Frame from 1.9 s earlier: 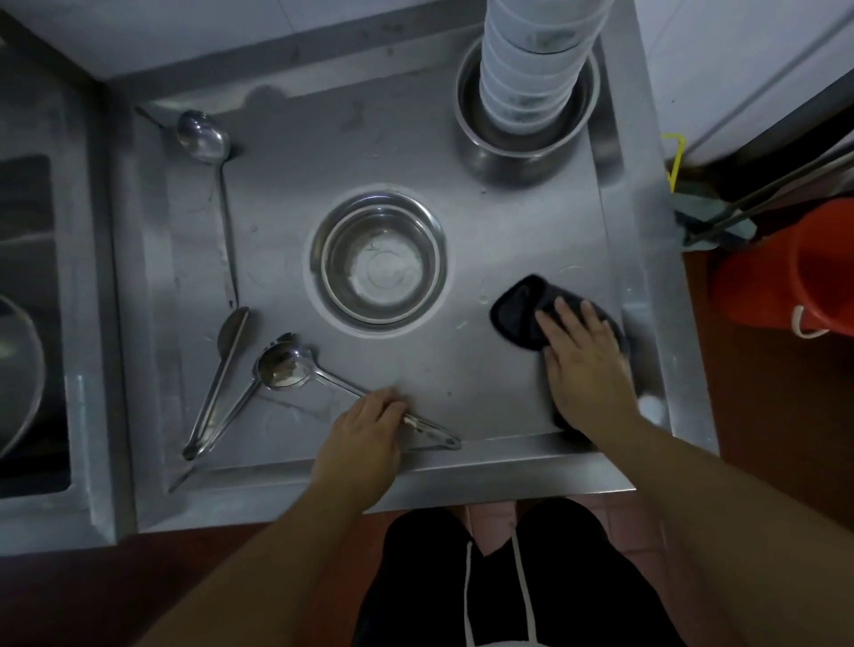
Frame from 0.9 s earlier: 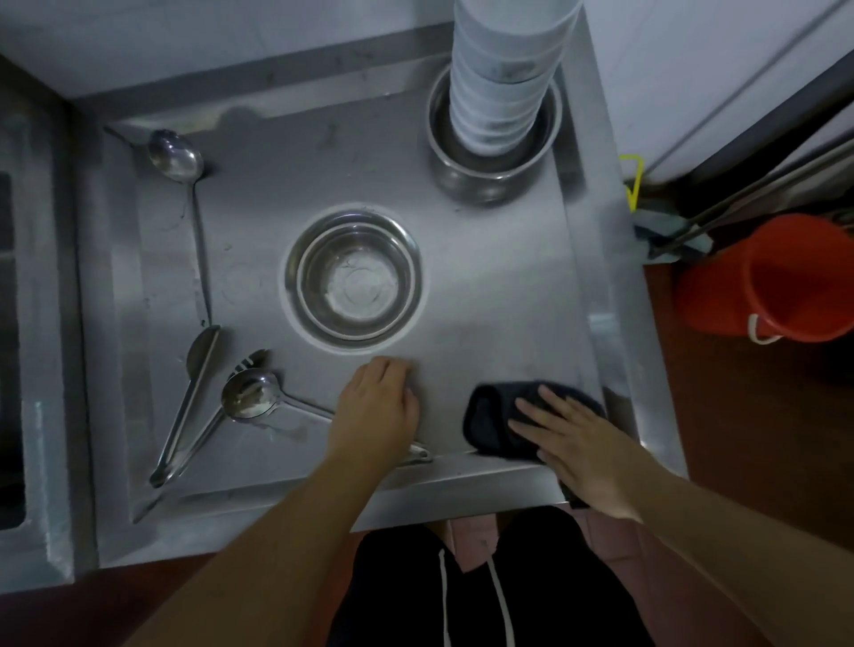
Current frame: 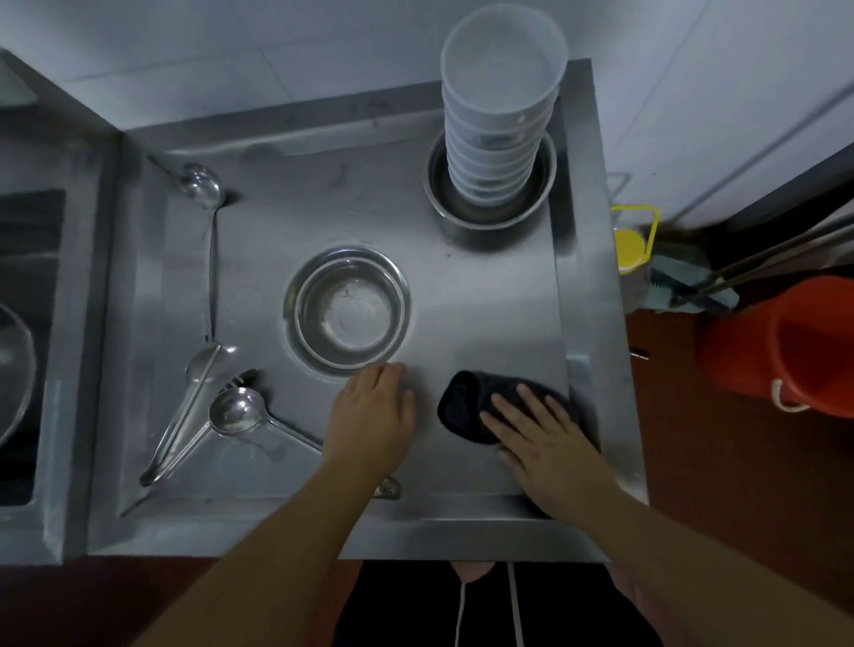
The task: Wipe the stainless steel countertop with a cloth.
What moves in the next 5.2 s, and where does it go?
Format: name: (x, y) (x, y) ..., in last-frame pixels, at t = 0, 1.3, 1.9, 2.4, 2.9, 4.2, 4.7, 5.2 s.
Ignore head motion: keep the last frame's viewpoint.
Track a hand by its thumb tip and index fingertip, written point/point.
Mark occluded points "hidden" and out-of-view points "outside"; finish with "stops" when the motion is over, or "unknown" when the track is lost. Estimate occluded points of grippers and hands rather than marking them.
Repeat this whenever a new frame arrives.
dark cleaning cloth: (496, 407) (297, 224) (264, 198) (420, 284) (504, 325) (504, 288) (500, 213) (454, 210)
steel pot with stacked white bowls: (492, 153) (492, 153) (492, 153) (492, 153) (492, 153) (389, 176) (349, 178) (352, 178)
left hand: (405, 392)/(398, 370) (261, 252)/(261, 241) (233, 255)/(238, 248) (312, 276)/(316, 269) (378, 286)/(377, 284) (346, 209)/(344, 216) (305, 212)/(305, 216) (306, 211)/(303, 212)
right hand: (504, 450)/(488, 414) (299, 252)/(294, 236) (261, 218)/(260, 202) (418, 309)/(417, 284) (505, 351)/(500, 322) (502, 317)/(502, 286) (498, 234)/(504, 210) (445, 235)/(431, 217)

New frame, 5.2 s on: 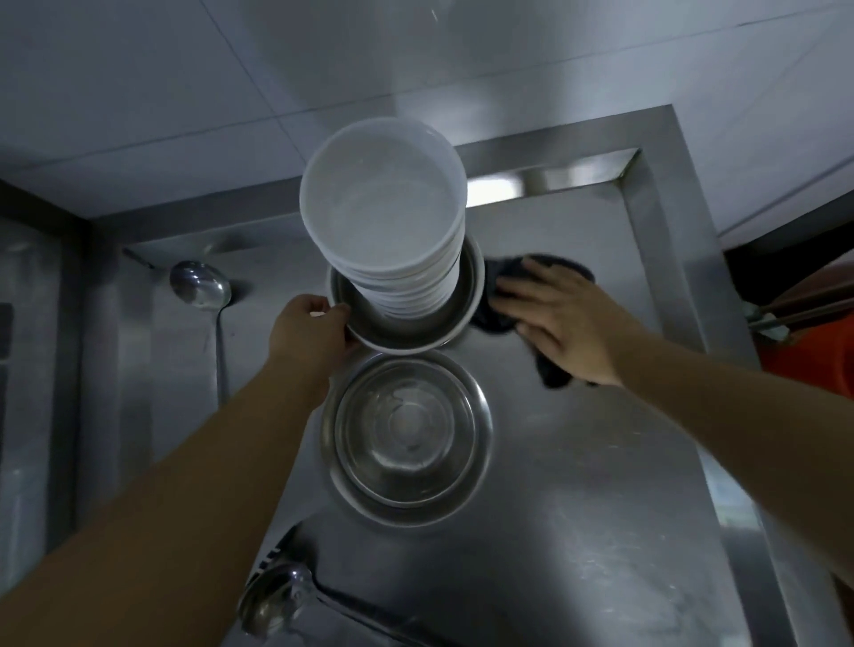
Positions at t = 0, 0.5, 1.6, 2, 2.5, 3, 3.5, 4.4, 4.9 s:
dark cleaning cloth: (531, 293) (532, 228) (606, 424) (530, 381) (391, 223) (365, 273) (524, 493) (669, 515) outside
steel pot with stacked white bowls: (400, 264) (402, 266) (578, 205) stops
left hand: (344, 309)/(339, 311) (346, 316)/(346, 290) (508, 264)/(508, 243) (412, 296)/(410, 287) (251, 345)/(262, 330) (241, 336)/(259, 333) (343, 401)/(352, 401) (413, 565)/(420, 564) outside/(448, 639)
right hand: (522, 325)/(499, 301) (532, 257)/(528, 224) (588, 456)/(574, 415) (526, 411)/(514, 375) (391, 248)/(409, 208) (387, 292)/(376, 262) (543, 510)/(521, 466) (661, 524)/(648, 472) outside/(641, 618)

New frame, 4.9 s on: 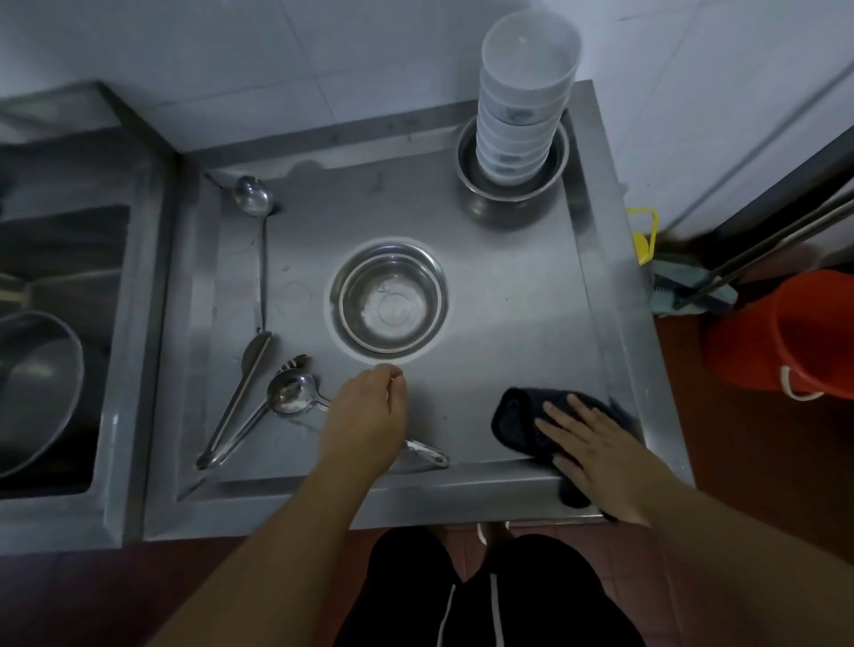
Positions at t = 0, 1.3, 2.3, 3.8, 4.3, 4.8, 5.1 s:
nested steel ladles: (320, 400) (338, 414) (513, 319) (495, 300) (485, 301) stops
left hand: (395, 376)/(398, 383) (225, 436)/(230, 430) (347, 375)/(349, 374) (306, 393)/(314, 376) (200, 374)/(212, 361) (155, 366)/(170, 361) (159, 364)/(176, 353)
right hand: (556, 457)/(543, 424) (353, 422)/(349, 410) (518, 344)/(525, 339) (486, 314)/(501, 306) (274, 276)/(284, 279) (255, 271)/(270, 261) (266, 259)/(283, 255)

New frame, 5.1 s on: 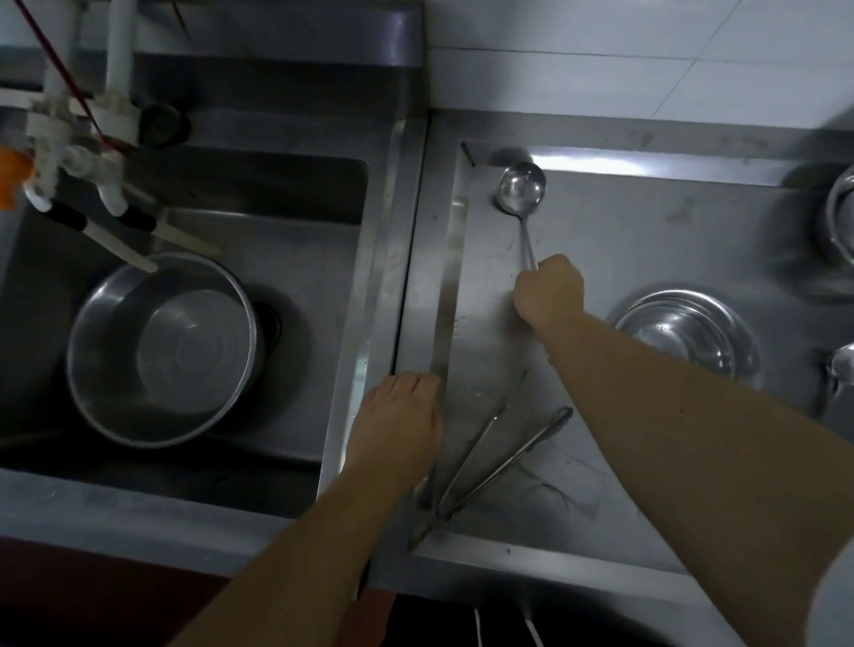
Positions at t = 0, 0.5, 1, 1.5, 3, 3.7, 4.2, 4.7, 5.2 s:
dark cleaning cloth: outside outside outside outside outside outside outside outside (842, 605)
single steel ladle: (527, 247) (684, 354) (848, 442) (834, 418) (849, 386) stops
steel tongs: (494, 451) (494, 451) (494, 451) (494, 451) (507, 436) (794, 437) (822, 427) (836, 416) (833, 433)
left hand: (431, 398)/(437, 381) (534, 421)/(532, 397) (649, 465)/(642, 442) (646, 487)/(636, 463) (496, 478)/(473, 447) (786, 484)/(751, 444) (844, 477)/(795, 439) outside/(802, 441) (657, 447)/(626, 450)
right hand: (538, 277)/(546, 273) (691, 392)/(686, 391) (842, 486)/(832, 483) (835, 452)/(824, 447) (623, 457)/(627, 440) outside outside outside (821, 623)/(795, 571)

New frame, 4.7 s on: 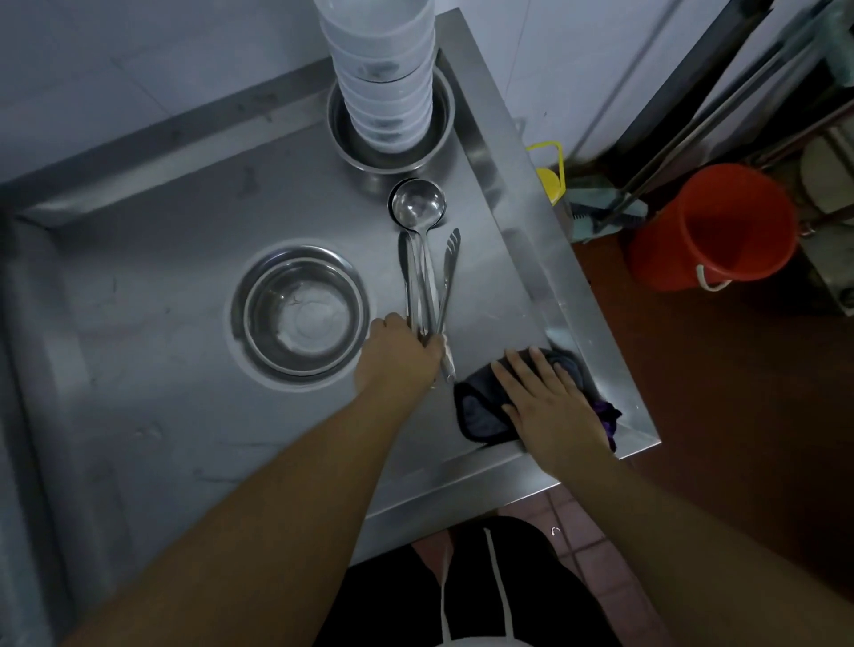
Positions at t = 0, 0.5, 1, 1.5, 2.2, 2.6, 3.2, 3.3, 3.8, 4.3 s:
dark cleaning cloth: (527, 398) (490, 441) (345, 401) (281, 500) (174, 438) (266, 530) (219, 282) (215, 290) (219, 198) (194, 361)
steel tongs: (428, 296) (437, 312) stops
left hand: (435, 331)/(403, 333) (257, 409)/(261, 420) (129, 474)/(140, 465) (11, 476)/(28, 460) outside (13, 443)/(34, 430) (73, 394)/(84, 381) (70, 373)/(77, 362) (32, 313)/(39, 306) (2, 315)/(3, 303)
right hand: (507, 402)/(500, 361) (460, 474)/(456, 437) (289, 437)/(284, 398) (209, 550)/(199, 514) (64, 496)/(65, 446) (187, 577)/(188, 540) (168, 309)/(159, 277) (167, 322)/(153, 289) (161, 209)/(165, 167) (157, 377)/(114, 368)

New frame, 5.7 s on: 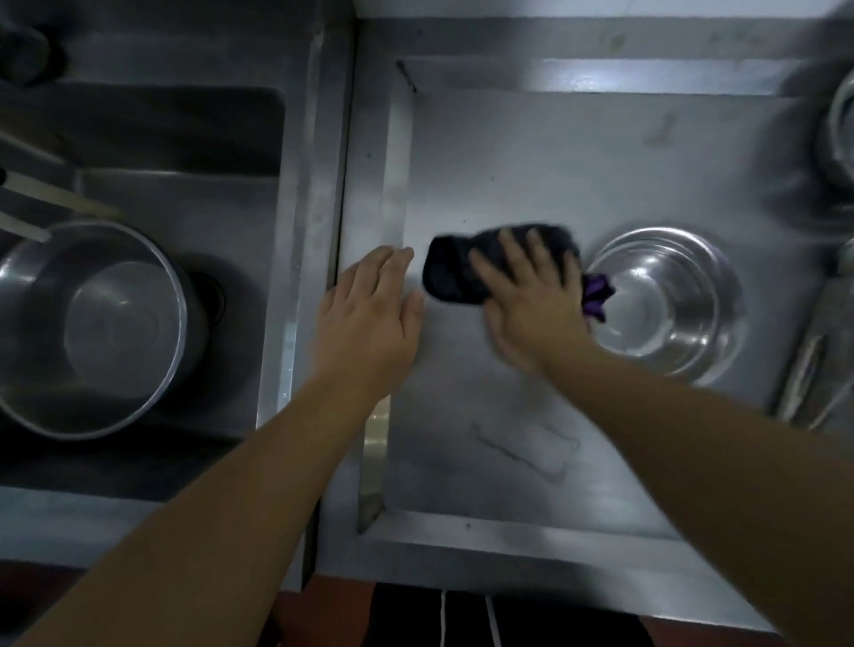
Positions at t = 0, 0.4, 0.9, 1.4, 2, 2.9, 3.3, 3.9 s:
dark cleaning cloth: (507, 267) (509, 417) (565, 554) (759, 633) hidden hidden hidden hidden
left hand: (411, 292)/(399, 251) (438, 403)/(434, 357) (477, 530)/(466, 470) outside/(669, 616) unknown
right hand: (492, 304)/(481, 256) (485, 459)/(471, 409) (548, 595)/(530, 534) (806, 638)/(786, 597) unknown

